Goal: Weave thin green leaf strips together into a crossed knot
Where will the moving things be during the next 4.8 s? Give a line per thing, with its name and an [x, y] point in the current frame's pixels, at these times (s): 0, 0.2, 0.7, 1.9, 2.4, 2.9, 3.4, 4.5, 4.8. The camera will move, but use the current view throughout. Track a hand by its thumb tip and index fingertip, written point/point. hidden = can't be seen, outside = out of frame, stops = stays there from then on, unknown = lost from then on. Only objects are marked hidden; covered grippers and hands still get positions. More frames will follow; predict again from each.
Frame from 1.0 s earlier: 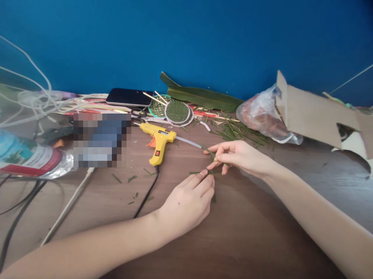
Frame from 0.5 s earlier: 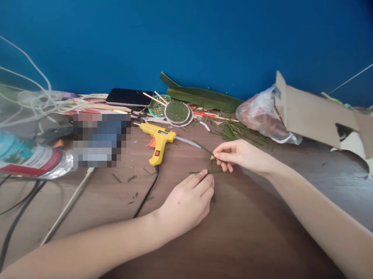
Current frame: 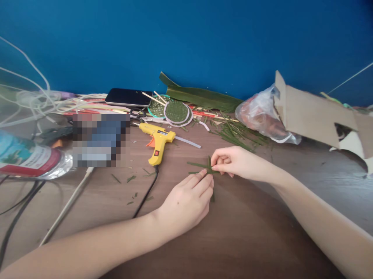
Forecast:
thin green leaf strip: [205, 166] [205, 167] [208, 163] [207, 154] [209, 163] [208, 170] stops
right hand: [214, 168]/[216, 169] [215, 166]/[217, 169] [217, 163]/[218, 166] [214, 160]/[209, 159] [220, 162]/[218, 157] [216, 168]/[220, 170] [218, 169]/[221, 170] [215, 170]/[219, 169] [216, 164]/[220, 164]

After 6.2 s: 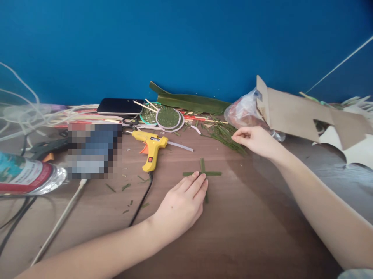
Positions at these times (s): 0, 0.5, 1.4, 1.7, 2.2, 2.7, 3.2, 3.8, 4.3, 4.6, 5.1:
thin green leaf strip: hidden [233, 141] [221, 157] [221, 160] [222, 159] [225, 160] [228, 164] [226, 163] [223, 168] stops
right hand: [233, 139]/[234, 142] [237, 143]/[235, 142] [222, 161]/[224, 165] [223, 164]/[226, 166] [223, 163]/[227, 167] [224, 163]/[228, 167] [224, 163]/[228, 167] [223, 165]/[227, 170] [223, 172]/[223, 175] stops

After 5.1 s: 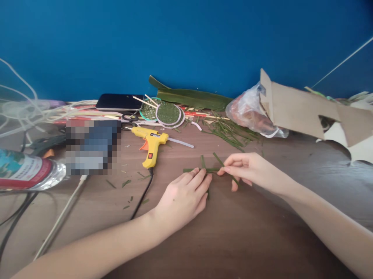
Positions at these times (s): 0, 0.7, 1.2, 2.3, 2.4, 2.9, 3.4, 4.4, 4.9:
thin green leaf strip: [224, 166] [224, 161] [213, 168] [208, 178] [208, 178] [208, 179] [208, 178] [208, 179] [210, 179]
left hand: [206, 192]/[210, 177] [205, 191]/[210, 174] [204, 190]/[211, 174] [200, 188]/[209, 175] stops
right hand: [222, 169]/[225, 175] [222, 163]/[225, 167] [216, 169]/[215, 152] [210, 177]/[208, 168] [209, 179]/[208, 168] [209, 180]/[209, 169] [209, 180]/[206, 168] [210, 179]/[209, 170] unknown

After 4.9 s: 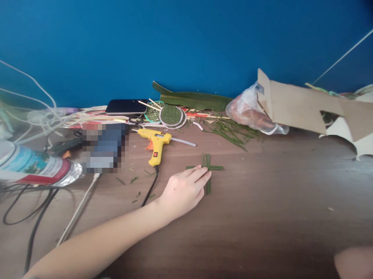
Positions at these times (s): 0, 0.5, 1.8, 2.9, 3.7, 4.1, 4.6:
thin green leaf strip: hidden hidden [209, 149] [205, 164] [207, 163] [210, 167] [208, 166]

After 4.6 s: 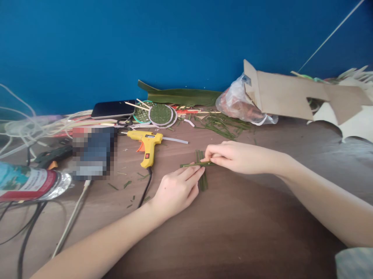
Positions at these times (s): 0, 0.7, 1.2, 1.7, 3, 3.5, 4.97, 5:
thin green leaf strip: [200, 164] [201, 163] [201, 162] [198, 165] [201, 152] [200, 152] [200, 142] [200, 142]
right hand: [213, 158]/[211, 164] [213, 159]/[211, 165] [213, 158]/[212, 163] [207, 159]/[205, 165] [208, 150]/[206, 153] [209, 147]/[206, 152] [203, 144]/[206, 146] [203, 144]/[206, 146]

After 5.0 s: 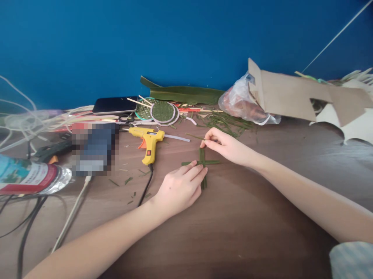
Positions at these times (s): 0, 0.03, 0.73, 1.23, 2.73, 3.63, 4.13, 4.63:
thin green leaf strip: [203, 139] [203, 140] [206, 138] [203, 141] [202, 155] [199, 156] [199, 157] [197, 159]
right hand: [205, 142]/[208, 144] [205, 142]/[208, 144] [205, 139]/[209, 141] [202, 145]/[204, 144] [207, 156]/[207, 157] [201, 153]/[202, 155] [206, 155]/[206, 153] [204, 159]/[209, 152]

